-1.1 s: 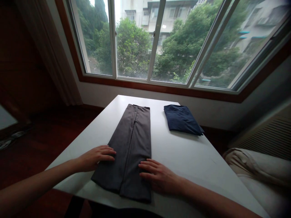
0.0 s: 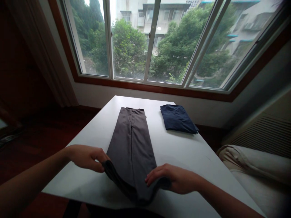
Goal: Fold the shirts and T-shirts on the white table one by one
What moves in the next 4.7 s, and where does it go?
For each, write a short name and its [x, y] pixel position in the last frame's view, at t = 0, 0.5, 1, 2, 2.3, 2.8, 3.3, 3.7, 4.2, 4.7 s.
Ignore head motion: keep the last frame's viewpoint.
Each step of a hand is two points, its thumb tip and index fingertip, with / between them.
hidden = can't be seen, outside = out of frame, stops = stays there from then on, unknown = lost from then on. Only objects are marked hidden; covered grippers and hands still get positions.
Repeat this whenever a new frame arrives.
gray T-shirt: [131, 151] [141, 159] [134, 141] stops
left hand: [106, 173]/[116, 177] [109, 142]/[114, 146] [120, 125]/[120, 121] [132, 146]/[134, 137] [123, 137]/[123, 130] [130, 126]/[129, 121] [120, 122]/[119, 119] [122, 124]/[121, 119] [132, 131]/[131, 125] [126, 127]/[124, 122]
right hand: [158, 189]/[146, 187] [179, 152]/[168, 150] unknown

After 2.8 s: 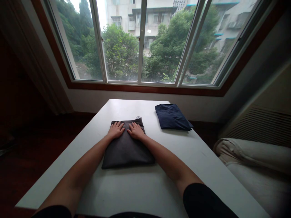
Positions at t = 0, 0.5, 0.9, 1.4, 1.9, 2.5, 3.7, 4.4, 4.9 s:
gray T-shirt: [128, 145] [128, 145] [128, 145] [128, 145] [128, 145] [128, 145] [128, 145] [130, 140] [140, 139]
left hand: [125, 128]/[124, 123] [115, 126]/[114, 122] [116, 127]/[116, 122] [127, 134]/[126, 127] [121, 130]/[119, 125] [124, 132]/[124, 128] [131, 166]/[138, 151] [112, 153]/[117, 151] [115, 122]/[115, 122]
right hand: [128, 130]/[130, 124] [140, 125]/[142, 121] [124, 136]/[125, 128] [137, 128]/[139, 122] [133, 130]/[136, 123] [133, 131]/[134, 125] [144, 162]/[138, 149] [148, 160]/[141, 152] [175, 132]/[171, 128]

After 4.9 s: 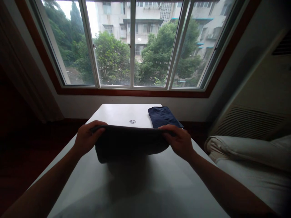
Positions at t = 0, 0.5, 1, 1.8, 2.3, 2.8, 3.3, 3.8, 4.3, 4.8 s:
gray T-shirt: [131, 142] [161, 106] [166, 119] stops
right hand: [162, 133]/[158, 129] [183, 79]/[182, 79] [185, 128]/[183, 129] [136, 141]/[135, 133] [134, 144]/[134, 135] [136, 144]/[135, 136] stops

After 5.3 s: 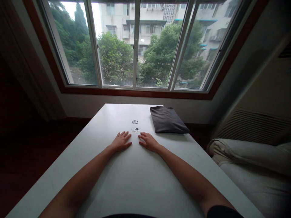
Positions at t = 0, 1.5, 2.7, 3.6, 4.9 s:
gray T-shirt: [168, 120] [168, 120] [168, 117] [141, 141] [108, 156]
left hand: [132, 143]/[131, 135] [130, 141]/[131, 135] [129, 141]/[131, 135] [121, 141]/[129, 141] [123, 154]/[115, 156]
right hand: [139, 143]/[138, 136] [139, 143]/[138, 137] [160, 116]/[159, 117] [153, 128]/[155, 130] unknown

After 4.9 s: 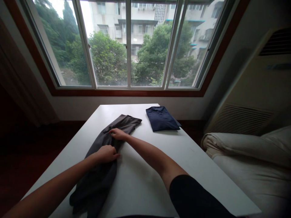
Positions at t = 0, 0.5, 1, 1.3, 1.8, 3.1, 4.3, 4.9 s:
gray T-shirt: [104, 159] [98, 159] [97, 148] [97, 149] [71, 142] stops
navy blue shirt: [162, 119] [162, 119] [162, 117] [161, 117] [136, 137] [100, 140] [68, 154] [68, 154]
black collared shirt: hidden hidden hidden hidden [163, 118] [163, 118] [151, 125] [147, 146]
left hand: [120, 155]/[112, 158] [120, 143]/[120, 137] [109, 129]/[109, 126] [111, 130]/[111, 125] [129, 146]/[132, 134] [116, 152]/[119, 141] [101, 159]/[96, 163] [129, 162]/[134, 144]

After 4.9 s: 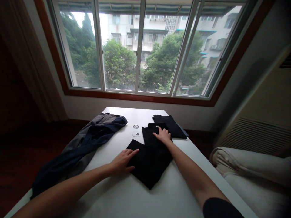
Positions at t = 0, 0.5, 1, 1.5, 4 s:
black collared shirt: [151, 154] [141, 183] [98, 124] [98, 137] hidden
black T-shirt: [172, 125] [172, 125] [172, 125] [170, 126] [102, 140]
left hand: [132, 169]/[139, 151] [92, 204]/[104, 200] [66, 142]/[75, 138] [98, 145]/[95, 136] [86, 138]/[81, 146]
right hand: [155, 133]/[159, 129] [147, 146]/[146, 144] [127, 114]/[127, 110] [158, 126]/[161, 124] [137, 108]/[134, 106]

